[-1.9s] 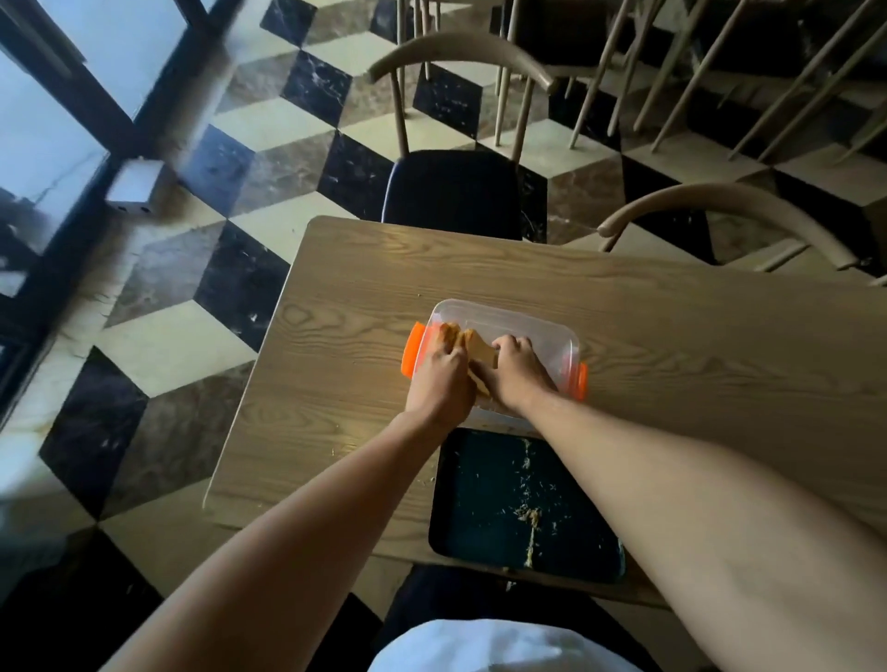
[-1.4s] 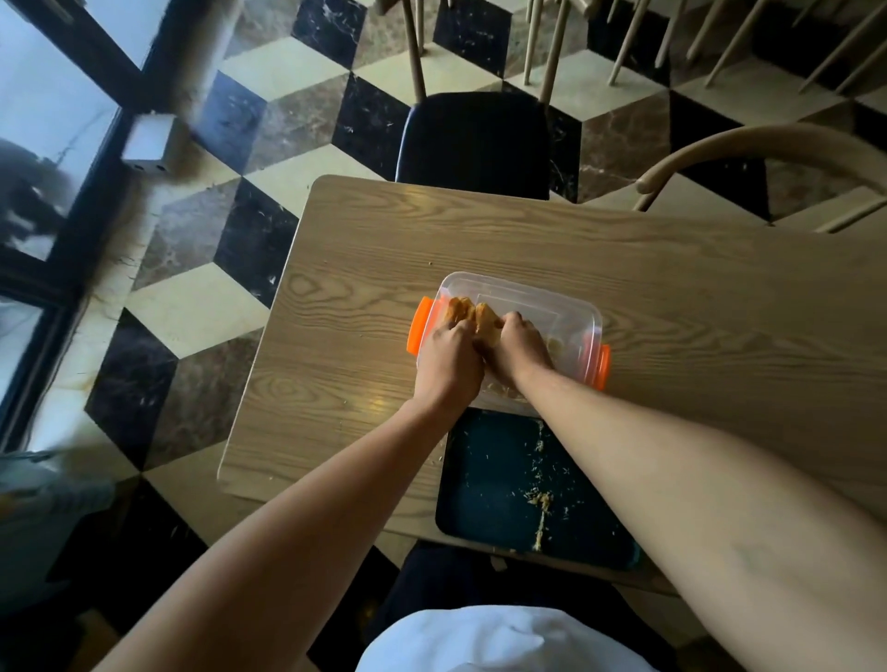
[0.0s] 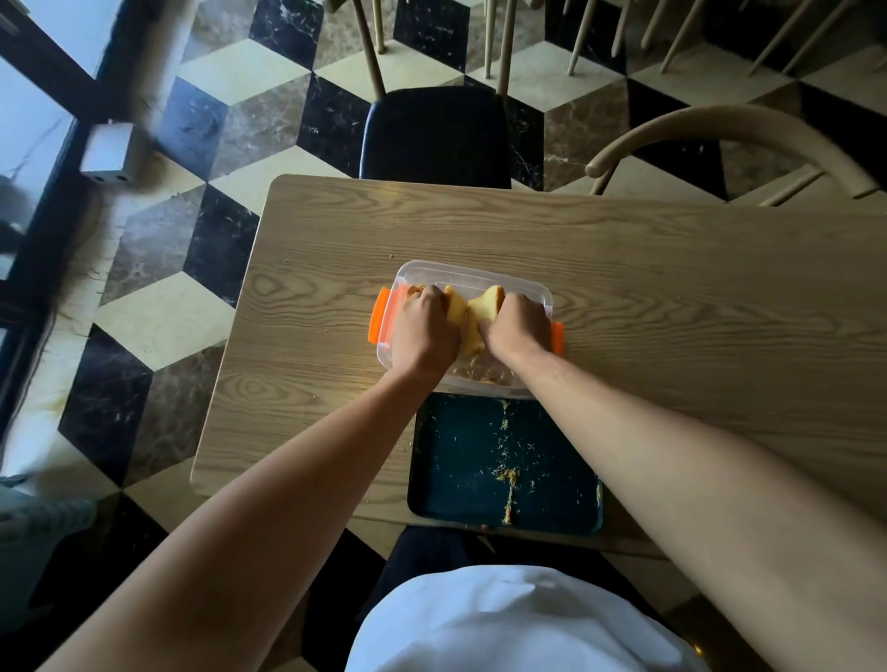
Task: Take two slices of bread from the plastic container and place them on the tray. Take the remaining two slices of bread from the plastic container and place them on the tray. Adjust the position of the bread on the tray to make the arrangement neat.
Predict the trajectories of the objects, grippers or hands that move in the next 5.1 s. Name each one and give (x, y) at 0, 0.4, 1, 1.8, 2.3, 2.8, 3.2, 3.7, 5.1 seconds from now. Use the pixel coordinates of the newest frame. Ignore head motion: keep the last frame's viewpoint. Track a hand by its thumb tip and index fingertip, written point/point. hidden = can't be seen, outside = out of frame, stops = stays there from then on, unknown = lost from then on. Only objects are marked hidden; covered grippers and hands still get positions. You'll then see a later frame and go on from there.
slice of bread: (485, 310) (565, 369) (549, 447) (539, 446) stops
slice of bread: (459, 319) (457, 362) (470, 435) (461, 437) stops
slice of bread: (428, 313) (428, 313) (428, 313) (428, 313) (429, 305) (459, 314) (460, 318) (522, 338) (562, 495)
slice of bread: (408, 311) (408, 311) (408, 311) (408, 311) (412, 301) (431, 300) (438, 319) (448, 315) (458, 476)
left hand: (439, 326)/(442, 311) (432, 375)/(429, 349) (452, 444)/(450, 420) (412, 363)/(429, 337) (417, 330)/(426, 335) (440, 333)/(422, 302) (421, 329)/(422, 294) (423, 337)/(428, 308) (428, 458)/(434, 464)
right hand: (489, 317)/(499, 318) (575, 375)/(577, 373) (563, 452)/(572, 435) (482, 362)/(478, 352) (406, 313)/(435, 315) (455, 320)/(465, 319) (465, 328)/(473, 321) (542, 351)/(548, 341) (474, 451)/(494, 434)

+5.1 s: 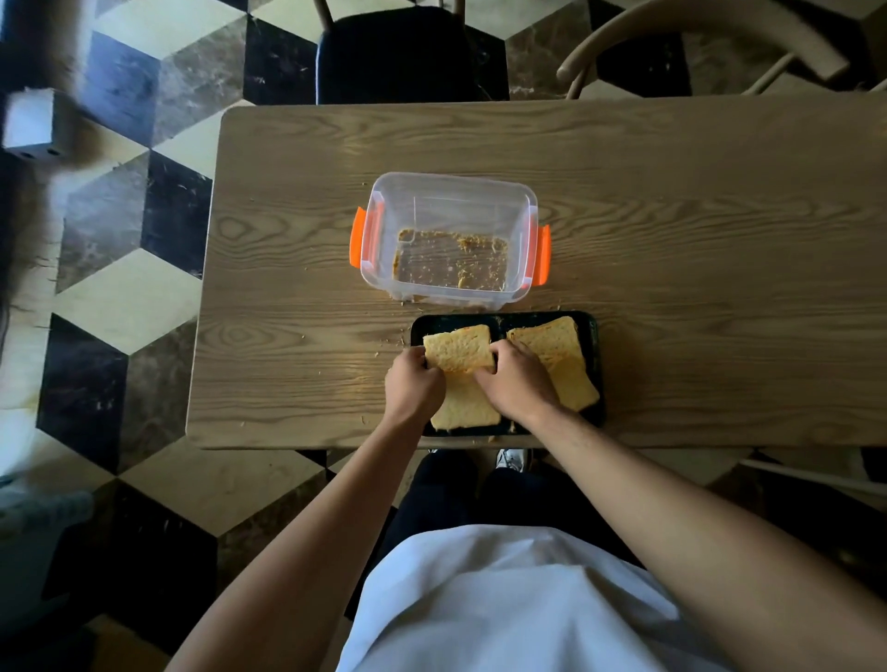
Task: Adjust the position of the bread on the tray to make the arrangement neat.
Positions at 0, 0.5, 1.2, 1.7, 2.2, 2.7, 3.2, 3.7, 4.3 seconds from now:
slice of bread: (546, 344) (546, 344) (546, 344) (546, 344) (546, 344) (551, 349) (555, 343) (563, 335) (558, 341)
slice of bread: (464, 402) (464, 402) (452, 387) (458, 398) stops
left hand: (429, 375)/(436, 381) (428, 356)/(431, 344) (416, 378)/(408, 361) (423, 398)/(428, 383) (441, 413)/(428, 408) (511, 372)/(520, 373) (531, 364)/(538, 364) (547, 358)/(548, 360) (533, 394)/(533, 401)
right hand: (474, 365)/(492, 349) (466, 352)/(482, 337) (474, 362)/(485, 356) (478, 393)/(490, 381) (468, 399)/(478, 385) (569, 350)/(578, 336) (567, 356)/(581, 343) (578, 353)/(589, 343) (578, 389)/(584, 381)

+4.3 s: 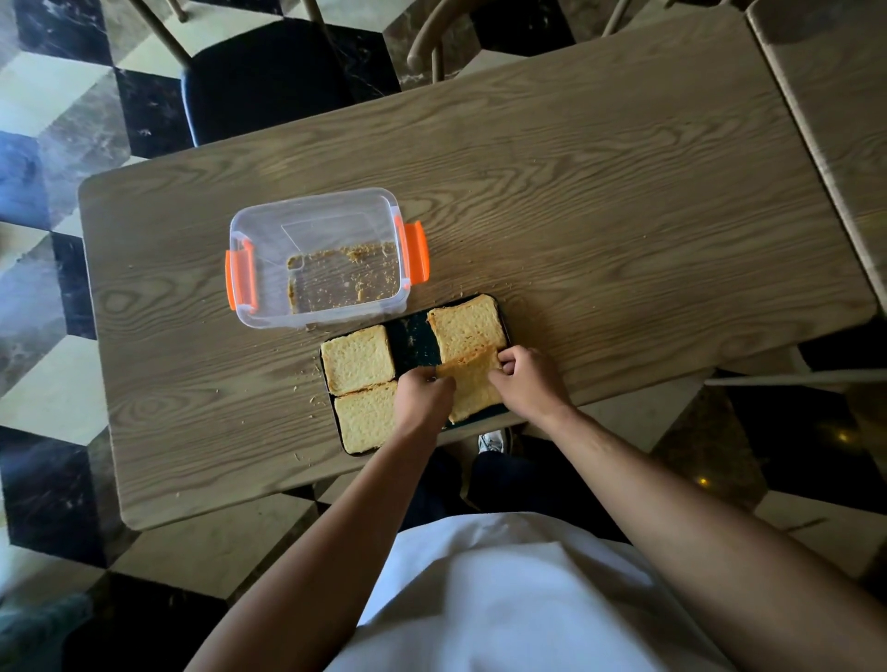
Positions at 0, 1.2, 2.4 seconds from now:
left hand: (447, 388)/(450, 394) (440, 395)/(440, 378) (381, 416)/(378, 367)
right hand: (490, 372)/(498, 360) (495, 372)/(506, 351) (458, 382)/(450, 339)

